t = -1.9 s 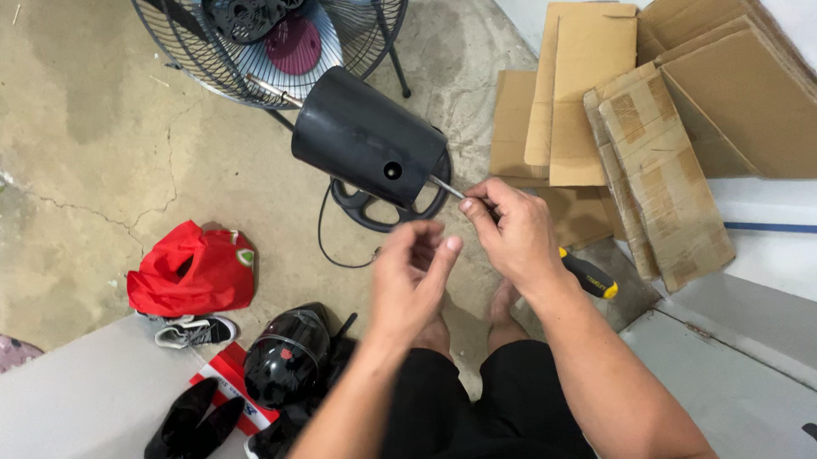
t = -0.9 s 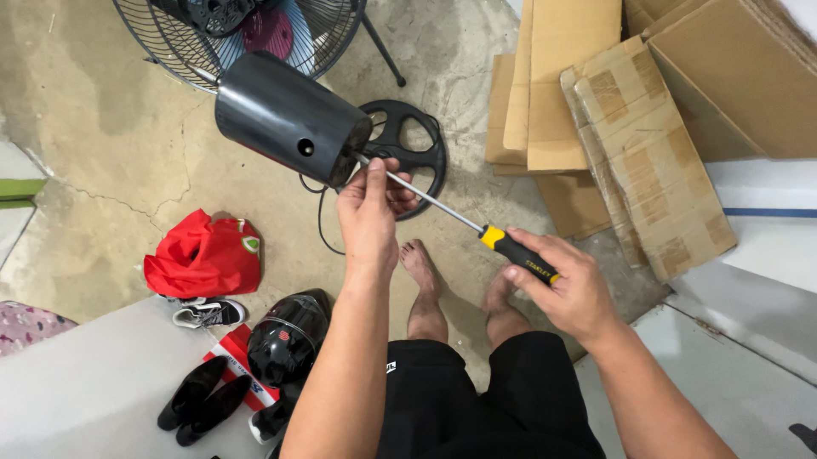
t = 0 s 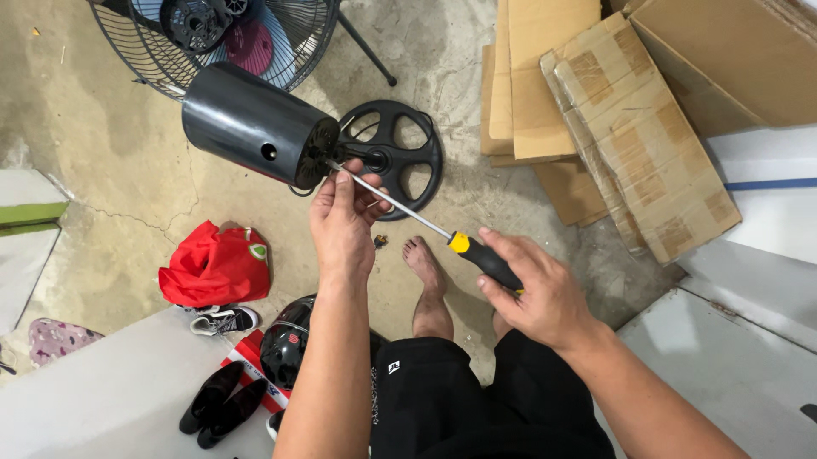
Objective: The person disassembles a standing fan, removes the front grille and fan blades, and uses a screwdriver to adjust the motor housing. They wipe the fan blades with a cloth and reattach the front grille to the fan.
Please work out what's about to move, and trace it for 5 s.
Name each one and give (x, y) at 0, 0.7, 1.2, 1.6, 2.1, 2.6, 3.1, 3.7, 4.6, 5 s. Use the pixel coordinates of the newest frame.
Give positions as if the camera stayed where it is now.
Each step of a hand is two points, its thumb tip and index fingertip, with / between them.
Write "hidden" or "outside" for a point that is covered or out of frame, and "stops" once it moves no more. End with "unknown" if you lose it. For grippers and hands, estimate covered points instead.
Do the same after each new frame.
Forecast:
yellow and black screwdriver: (434, 228) (431, 221) (434, 216) (444, 225) (455, 240) (301, 265) outside outside outside outside
black fan stand with motor housing: (259, 125) (259, 125) (259, 125) (280, 132) (304, 134) outside stops
left hand: (341, 174)/(358, 166) (337, 173)/(353, 165) (223, 112)/(178, 123) (260, 112)/(223, 116) (293, 113)/(213, 119) (363, 322)/(359, 298) (109, 281)/(105, 254) outside outside outside
right hand: (481, 278)/(484, 232) (481, 271)/(479, 233) (487, 252)/(483, 219) (504, 254)/(493, 227) (525, 266)/(509, 240) (435, 266)/(419, 251) (142, 251)/(151, 238) outside (101, 7)/(120, 17) (150, 61)/(166, 70)

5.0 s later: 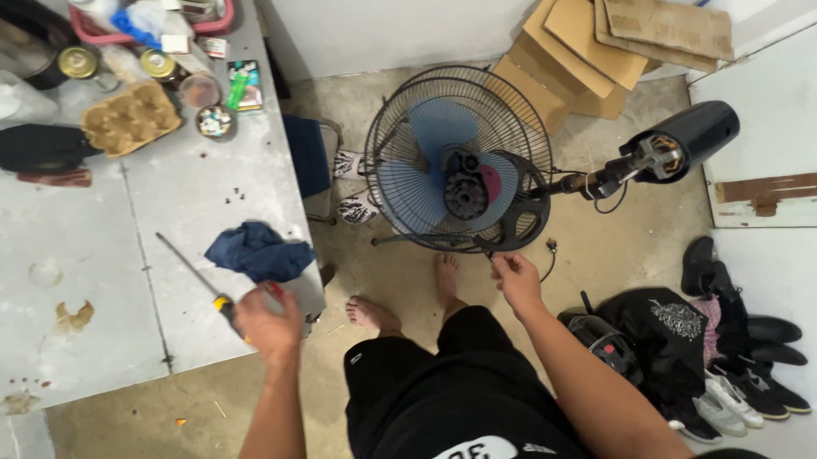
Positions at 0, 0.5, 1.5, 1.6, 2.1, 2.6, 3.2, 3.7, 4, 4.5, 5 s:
front wire fan grille: (460, 163) (444, 171) (392, 166) (392, 169) (387, 191) (259, 269) (88, 287) (120, 296) stops
blue three-blade propeller: (457, 168) (457, 168) (457, 168) (457, 168) (457, 168) (457, 168) (457, 168) (457, 168) (457, 168) (457, 168) (433, 182)
pink round cap: (488, 185) (488, 185) (488, 185) (488, 185) (488, 185) (488, 185) (488, 185) (488, 185) (488, 185) (488, 185) (467, 201)
black round vented motor cover: (465, 195) (465, 195) (409, 209) (412, 212) (412, 227) (301, 288) (114, 379) (154, 299) (166, 283) stops
small black blade knob: (470, 163) (470, 163) (425, 153) (426, 156) (415, 168) (283, 228) (79, 248) (95, 261) stops
left hand: (291, 297)/(271, 285) (471, 269)/(463, 259) (378, 282)/(362, 273) (401, 295)/(395, 328) (418, 227)/(368, 217) (289, 284)/(272, 283) (159, 371)/(150, 371) (174, 312)/(176, 301) (179, 351)/(168, 354) (440, 218)/(420, 196) (434, 191)/(407, 184)
right hand: (496, 260)/(494, 260) (496, 242)/(507, 235) (484, 233)/(485, 217) (489, 235)/(489, 218) (494, 237)/(491, 218) (385, 257)/(381, 242) (225, 273)/(224, 264) (347, 259)/(347, 248) (470, 241)/(471, 238) (470, 205)/(482, 181) (471, 199)/(486, 181)

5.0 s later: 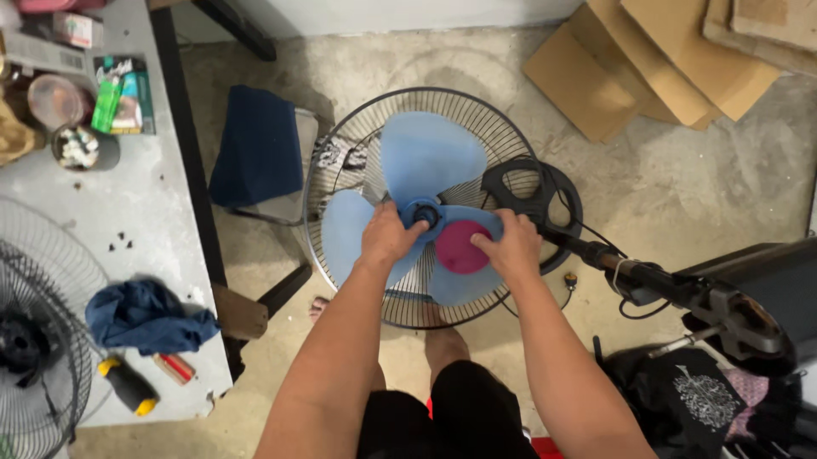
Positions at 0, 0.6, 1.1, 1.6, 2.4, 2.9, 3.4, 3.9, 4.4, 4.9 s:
rear wire fan grille: (425, 208) (425, 208) (425, 208) (425, 208) (425, 208) (355, 221) (364, 246) (379, 302) (415, 262) (462, 210)
blue three-blade propeller: (421, 219) (78, 396) outside outside stops
pink round cap: (463, 247) (151, 416) (17, 320) outside stops
black ring lock nut: (425, 217) (133, 356) (32, 360) (17, 404) (17, 404) (44, 325) (64, 334) (144, 376) (255, 377) (415, 282)
left hand: (425, 225)/(394, 208) (200, 326)/(174, 324) (50, 354)/(45, 355) (90, 388)/(73, 382) (232, 379)/(227, 360) (94, 304)/(39, 311) (79, 321)/(67, 316) (157, 342)/(163, 323) (282, 368)/(276, 348) (432, 298)/(406, 256)
right hand: (472, 240)/(496, 216) (255, 305)/(270, 253) (103, 361)/(100, 321) (449, 332)/(457, 316) (458, 288)/(459, 276) (452, 351)/(450, 310) (464, 409)/(472, 357) outside/(498, 406) (467, 350)/(460, 331) (491, 307)/(488, 293)

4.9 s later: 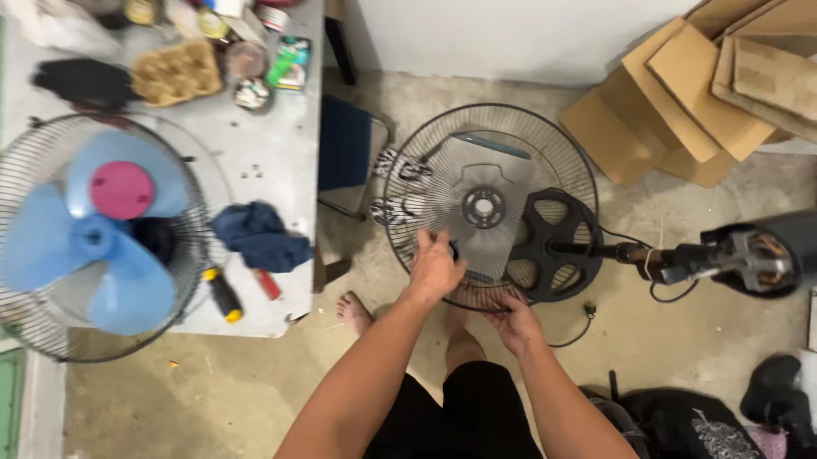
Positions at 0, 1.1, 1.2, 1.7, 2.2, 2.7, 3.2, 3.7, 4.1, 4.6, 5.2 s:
black round vented motor cover: (153, 237) (153, 237) (153, 237) (179, 257) (154, 261) (194, 273) (346, 232) (286, 235) (318, 250) (354, 245) (308, 245)
dark blue cloth: (260, 237) (269, 220) (295, 227) (318, 274) (318, 274) (318, 274) (277, 236) (327, 255) (326, 261) (278, 269) (278, 269)
small black screws: (249, 171) (249, 171) (249, 171) (249, 171) (249, 171) (249, 171) (249, 171) (249, 171) (249, 171) (261, 160) (268, 184)
left hand: (463, 266)/(444, 230) (308, 239)/(290, 229) (252, 263)/(236, 255) (250, 333)/(241, 326) (228, 306)/(206, 293) (243, 267)/(246, 275) (320, 249)/(265, 220) (325, 252)/(312, 235) (319, 251)/(312, 243) (283, 176)/(278, 148) (291, 202)/(293, 189)
right hand: (504, 298)/(501, 287) (394, 281)/(393, 279) (332, 252)/(328, 247) (227, 233)/(224, 206) (245, 226)/(241, 206) (299, 211)/(261, 226) (402, 195)/(363, 205) (344, 211)/(320, 207) (360, 225)/(347, 225) (405, 224)/(384, 228) (366, 221)/(343, 229)

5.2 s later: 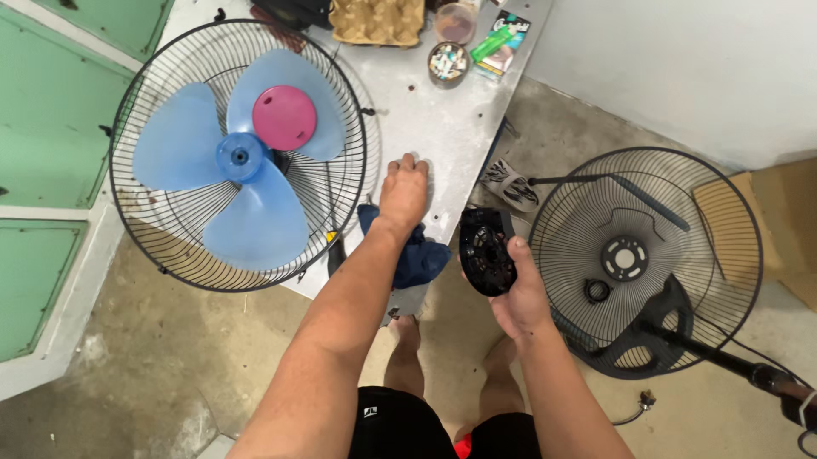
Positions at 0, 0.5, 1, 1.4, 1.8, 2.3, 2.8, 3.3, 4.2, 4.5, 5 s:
black round vented motor cover: (488, 251) (490, 256) (453, 285) (460, 201) (530, 259) (655, 387) outside outside outside outside outside
dark blue cloth: (411, 252) (411, 252) (406, 244) (404, 179) (371, 214) (371, 214) (371, 214) (371, 214) hidden hidden hidden
small black screws: (408, 159) (420, 215) hidden hidden hidden hidden hidden hidden hidden hidden hidden
left hand: (416, 184)/(423, 171) (415, 209)/(421, 200) (418, 289)/(392, 279) (417, 296)/(391, 299) (484, 294)/(474, 286) (567, 376)/(564, 376) outside/(800, 457) outside outside outside outside
right hand: (518, 239)/(481, 236) (534, 238)/(483, 230) (486, 253)/(444, 255) (505, 177)/(449, 178) (577, 244)/(520, 220) (687, 383)/(662, 362) outside outside outside outside outside

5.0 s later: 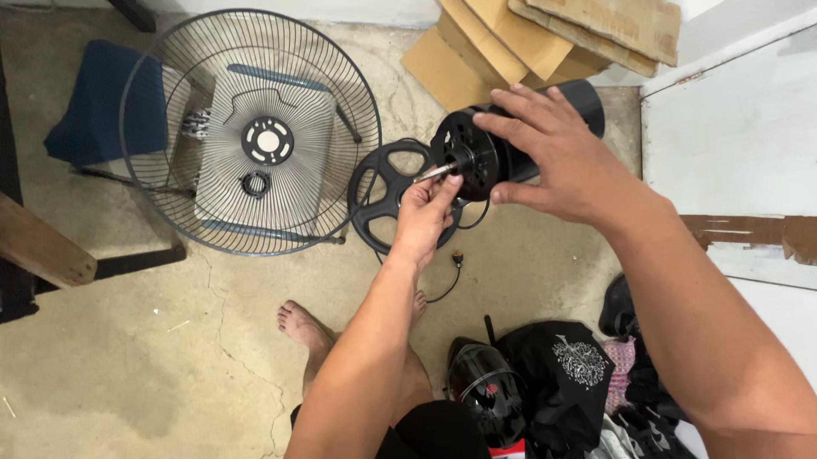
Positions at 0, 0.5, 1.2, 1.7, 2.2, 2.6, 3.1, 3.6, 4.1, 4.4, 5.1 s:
left hand: (452, 177)/(459, 180) (456, 177)/(454, 180) (453, 173)/(452, 165) (472, 208)/(436, 139) (478, 203)/(441, 130) (472, 202)/(441, 128) (485, 208)/(441, 128) (469, 216)/(426, 138) (477, 189)/(452, 135) (475, 192)/(453, 137) (386, 252)/(396, 246)
right hand: (490, 203)/(481, 117) (493, 208)/(485, 109) (494, 206)/(481, 114) (494, 215)/(484, 112) (494, 216)/(481, 111) (494, 220)/(480, 106) (494, 219)/(477, 116) (493, 208)/(483, 115) (487, 211)/(484, 115) (489, 203)/(481, 133) (485, 202)/(475, 123)

